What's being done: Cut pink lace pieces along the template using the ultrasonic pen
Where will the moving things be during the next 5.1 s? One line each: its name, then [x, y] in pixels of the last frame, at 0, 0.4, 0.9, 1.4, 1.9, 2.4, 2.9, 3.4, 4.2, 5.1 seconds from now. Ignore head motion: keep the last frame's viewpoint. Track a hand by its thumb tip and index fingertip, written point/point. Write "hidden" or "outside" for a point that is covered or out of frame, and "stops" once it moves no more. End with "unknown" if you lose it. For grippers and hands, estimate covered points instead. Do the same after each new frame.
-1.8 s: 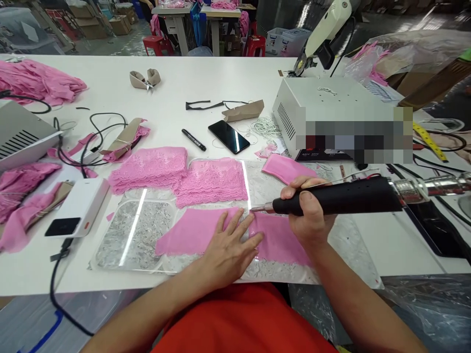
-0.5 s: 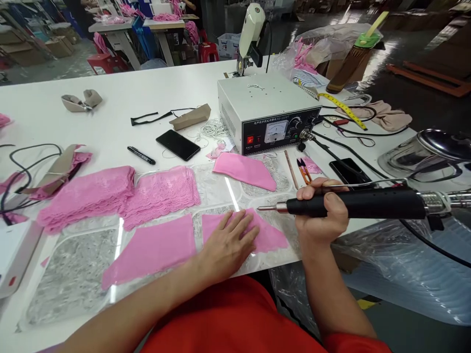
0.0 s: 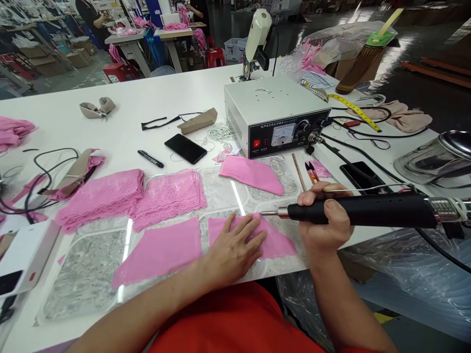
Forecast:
black ultrasonic pen: [364, 211] [358, 208] [357, 211] [360, 212] [357, 211] [360, 215] [361, 214] [356, 213] [401, 223] [452, 267]
right hand: [326, 202]/[328, 194] [320, 201]/[322, 192] [322, 202]/[325, 194] [323, 203]/[325, 195] [318, 204]/[322, 195] [321, 205]/[323, 196] [323, 205]/[326, 196] [317, 204]/[319, 195] [351, 213]/[350, 203] [388, 247]/[387, 235]

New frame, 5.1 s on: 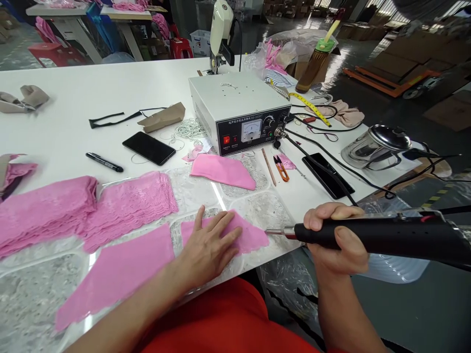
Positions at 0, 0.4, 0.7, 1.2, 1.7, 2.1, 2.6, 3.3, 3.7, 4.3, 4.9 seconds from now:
black ultrasonic pen: [379, 238] [361, 239] [337, 234] [314, 233] [295, 224] [307, 237] [248, 238] [216, 235] [162, 252] [139, 271] [68, 310]
left hand: [235, 245]/[241, 231] [237, 247]/[241, 232] [237, 247]/[241, 232] [237, 248]/[241, 234] [238, 249]/[240, 233] [239, 250]/[240, 231] [182, 259]/[194, 243] [189, 262]/[192, 241] [192, 263]/[191, 242] [183, 279]/[187, 257] [180, 304]/[188, 281]
right hand: [337, 229]/[336, 219] [334, 228]/[331, 215] [313, 223]/[314, 211] [305, 220]/[306, 210] [288, 213]/[291, 206] [300, 215]/[301, 203] [264, 210]/[267, 201] [248, 207]/[252, 201] [225, 213]/[229, 204] [219, 221]/[222, 210] [195, 234]/[199, 223]

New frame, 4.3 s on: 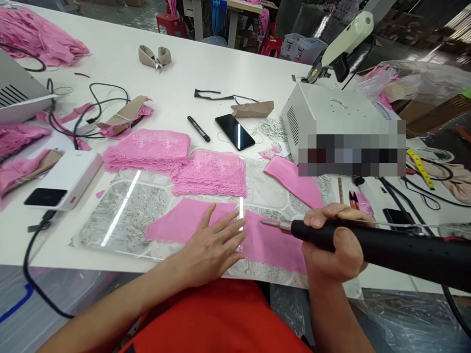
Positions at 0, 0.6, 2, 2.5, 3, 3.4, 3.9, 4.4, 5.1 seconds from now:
black ultrasonic pen: [379, 247] [345, 243] [388, 273] [376, 273] [369, 273] stops
lined pink lace piece: [194, 223] [194, 223] [194, 223] [194, 223] [194, 223] [203, 229] hidden hidden [155, 124]
lined pink lace piece: [275, 242] [275, 242] [275, 242] [269, 231] [257, 220] [208, 222] [201, 228] [199, 227] [155, 118]
left hand: [242, 253]/[247, 237] [234, 272]/[243, 257] [239, 280]/[246, 269] [324, 276]/[313, 278] [240, 197]/[244, 200] [157, 234]/[161, 233] [150, 247]/[158, 236] [144, 242]/[157, 238] [91, 107]/[108, 116]
right hand: [332, 227]/[338, 219] [305, 227]/[309, 220] [347, 251]/[353, 238] unknown

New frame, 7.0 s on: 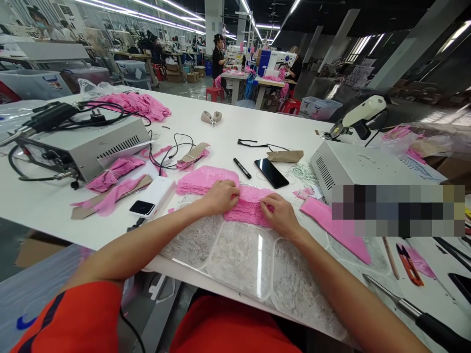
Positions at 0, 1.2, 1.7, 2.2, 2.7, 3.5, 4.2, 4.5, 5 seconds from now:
sheer pink lace piece: [250, 198] [250, 199] [252, 194] [256, 197] [258, 196] [269, 187] [251, 252] [257, 255] [258, 253]
sheer pink lace piece: hidden hidden hidden hidden hidden [269, 190] [251, 255] [257, 257] [249, 267]
left hand: [236, 197]/[236, 201] [232, 193]/[237, 193] [233, 186]/[238, 186] [238, 186]/[237, 194] [238, 190]/[227, 193] [245, 177]/[244, 181] [216, 266]/[220, 253] [251, 289]/[242, 260] [222, 238]/[230, 238]
right hand: [261, 202]/[257, 204] [264, 200]/[260, 203] [270, 196]/[264, 193] [272, 200]/[267, 196] [283, 199]/[276, 198] [296, 193]/[292, 195] [284, 293]/[274, 286] [283, 292]/[274, 282] [290, 288]/[282, 287]

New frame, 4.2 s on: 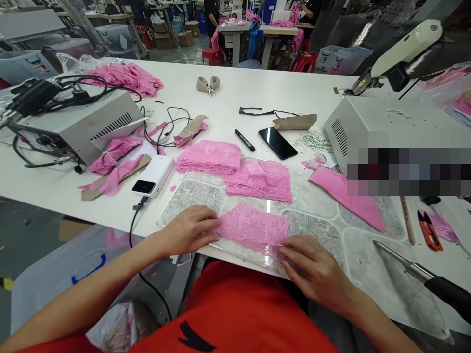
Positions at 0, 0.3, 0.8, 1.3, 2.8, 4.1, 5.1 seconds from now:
sheer pink lace piece: [252, 225] [258, 227] [256, 224] [293, 231] [332, 252] [320, 248] [327, 250]
sheer pink lace piece: [252, 227] [258, 229] [249, 238] hidden [250, 229] [254, 231] [295, 234]
left hand: [217, 238]/[221, 226] [252, 257]/[244, 232] [222, 212]/[230, 212] [284, 223]/[291, 217] [201, 218]/[210, 212] [231, 235]/[242, 234] [306, 217]/[306, 222]
right hand: [285, 260]/[275, 254] [284, 259]/[275, 251] [291, 255]/[283, 255] [319, 218]/[313, 217] [277, 256]/[266, 245] [324, 245]/[313, 231] [385, 263]/[375, 251]

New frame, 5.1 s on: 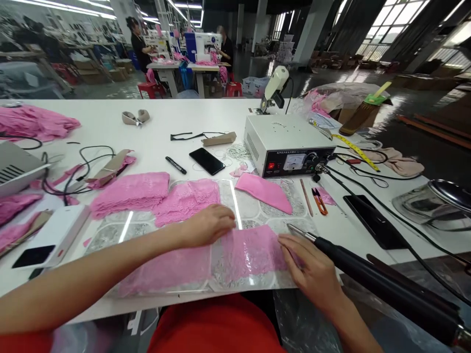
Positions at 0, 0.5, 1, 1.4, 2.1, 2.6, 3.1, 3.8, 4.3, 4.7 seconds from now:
plain pink lining piece: [263, 191] [260, 189] [259, 188] [257, 191] [258, 249] [258, 251] [256, 253] [255, 251] [249, 247] [236, 258]
left hand: [230, 229]/[234, 232] [246, 189]/[246, 182] [248, 183]/[248, 177] [247, 186]/[245, 189] [231, 258]/[230, 268] [232, 264]/[229, 274] [234, 269]/[230, 277] [234, 273]/[230, 279] [229, 266]/[227, 274] [229, 261]/[226, 269]
right hand: [286, 247]/[277, 240] [275, 202]/[270, 197] [268, 197]/[266, 196] [269, 199]/[267, 199] [280, 270]/[270, 265] [281, 269]/[271, 268] [280, 271]/[270, 267] [281, 269]/[271, 266] [262, 260]/[257, 260] [255, 235]/[249, 232]

